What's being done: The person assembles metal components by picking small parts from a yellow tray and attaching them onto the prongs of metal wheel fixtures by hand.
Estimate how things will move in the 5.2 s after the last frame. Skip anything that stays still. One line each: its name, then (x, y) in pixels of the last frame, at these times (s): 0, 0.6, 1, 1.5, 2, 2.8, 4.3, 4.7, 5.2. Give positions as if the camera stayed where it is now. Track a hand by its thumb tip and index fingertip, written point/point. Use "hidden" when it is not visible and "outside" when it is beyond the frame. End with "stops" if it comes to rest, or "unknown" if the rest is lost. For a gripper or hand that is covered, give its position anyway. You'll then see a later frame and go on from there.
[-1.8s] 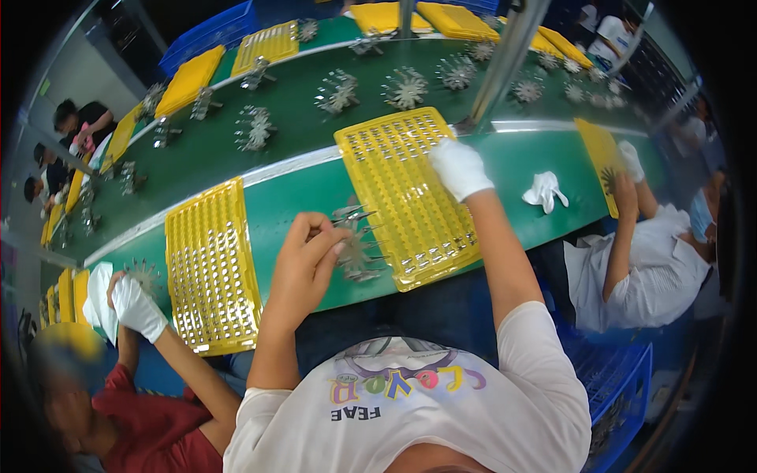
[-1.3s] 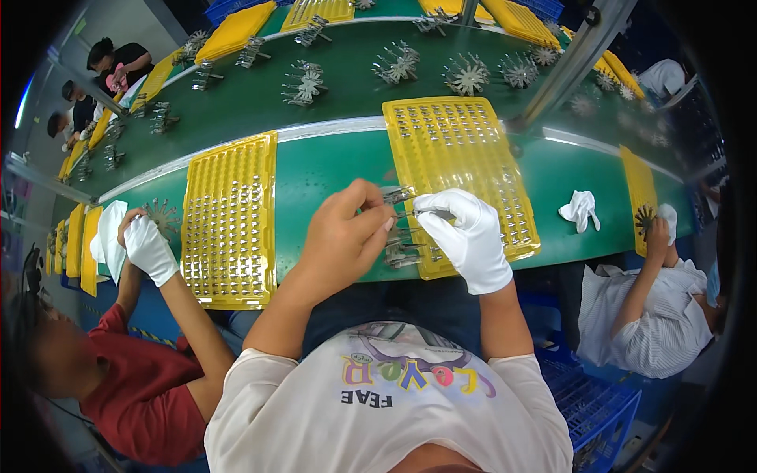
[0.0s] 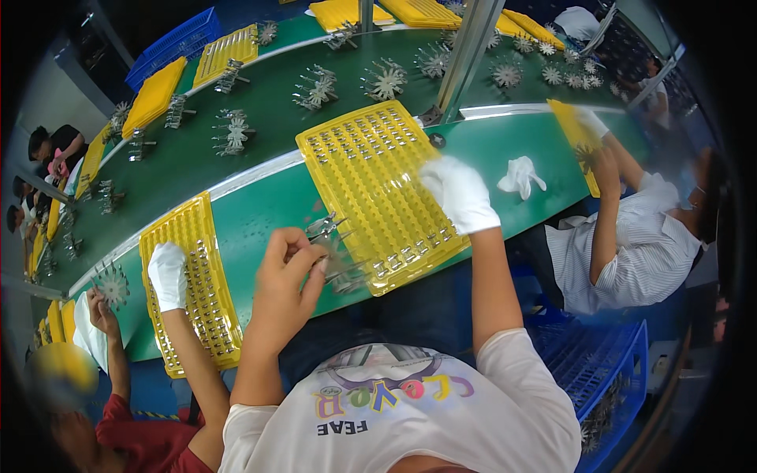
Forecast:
pronged metal wheel fixture: (336, 253) (329, 248) (325, 257) (330, 247) (332, 252) (318, 248) (317, 252) (338, 240) (343, 232)
small silver metal part: hidden hidden hidden (369, 226) (344, 245) hidden hidden hidden hidden
small silver metal part: hidden hidden hidden hidden hidden hidden (342, 229) (345, 212) (348, 220)
left hand: (323, 266)/(323, 253) (313, 253)/(314, 240) (312, 260)/(314, 246) (323, 249)/(324, 237) (326, 254)/(330, 242) (305, 252)/(305, 240) (313, 254)/(312, 243) (340, 242)/(331, 246) (348, 257)/(342, 251)
right hand: (424, 181)/(422, 175) (439, 175)/(439, 172) (432, 177)/(435, 175) (367, 232)/(360, 223) (349, 246)/(345, 236) (439, 181)/(441, 178) (342, 234)/(335, 225) (360, 230)/(354, 222) (364, 221)/(356, 214)

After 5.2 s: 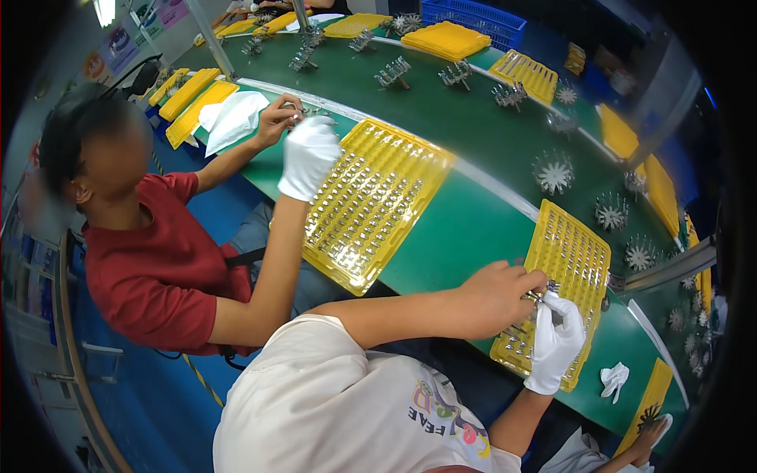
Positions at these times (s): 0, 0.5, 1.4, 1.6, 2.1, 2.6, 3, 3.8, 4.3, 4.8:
pronged metal wheel fixture: (535, 302) (513, 271) (518, 294) (521, 305) (523, 310) (527, 305) (504, 276) (490, 269) (512, 296) (514, 305)
small silver metal part: hidden hidden hidden (539, 322) (530, 306) (533, 296) hidden hidden hidden hidden
left hand: (519, 318)/(521, 310) (506, 266)/(509, 261) (509, 287)/(522, 284) (512, 296)/(521, 294) (516, 305)/(521, 303) (513, 319)/(523, 304) (490, 266)/(497, 259) (480, 254)/(483, 250) (506, 294)/(514, 291) (507, 304)/(514, 301)
right hand: (543, 307)/(547, 298) (549, 357)/(554, 350) (534, 346)/(537, 338) (538, 329)/(544, 319) (532, 316)/(538, 309) (536, 307)/(542, 301) (504, 327)/(511, 329) (515, 313)/(523, 312) (532, 310)/(538, 302) (526, 313)/(531, 309)

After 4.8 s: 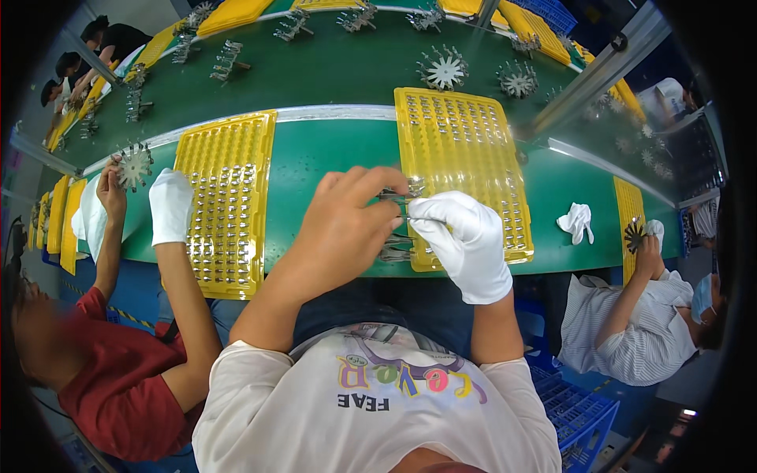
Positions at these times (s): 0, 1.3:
pronged metal wheel fixture: (397, 221) (365, 183)
left hand: (390, 224)/(396, 217) (360, 194)/(358, 182)
right hand: (418, 221)/(421, 214) (486, 235)/(486, 231)

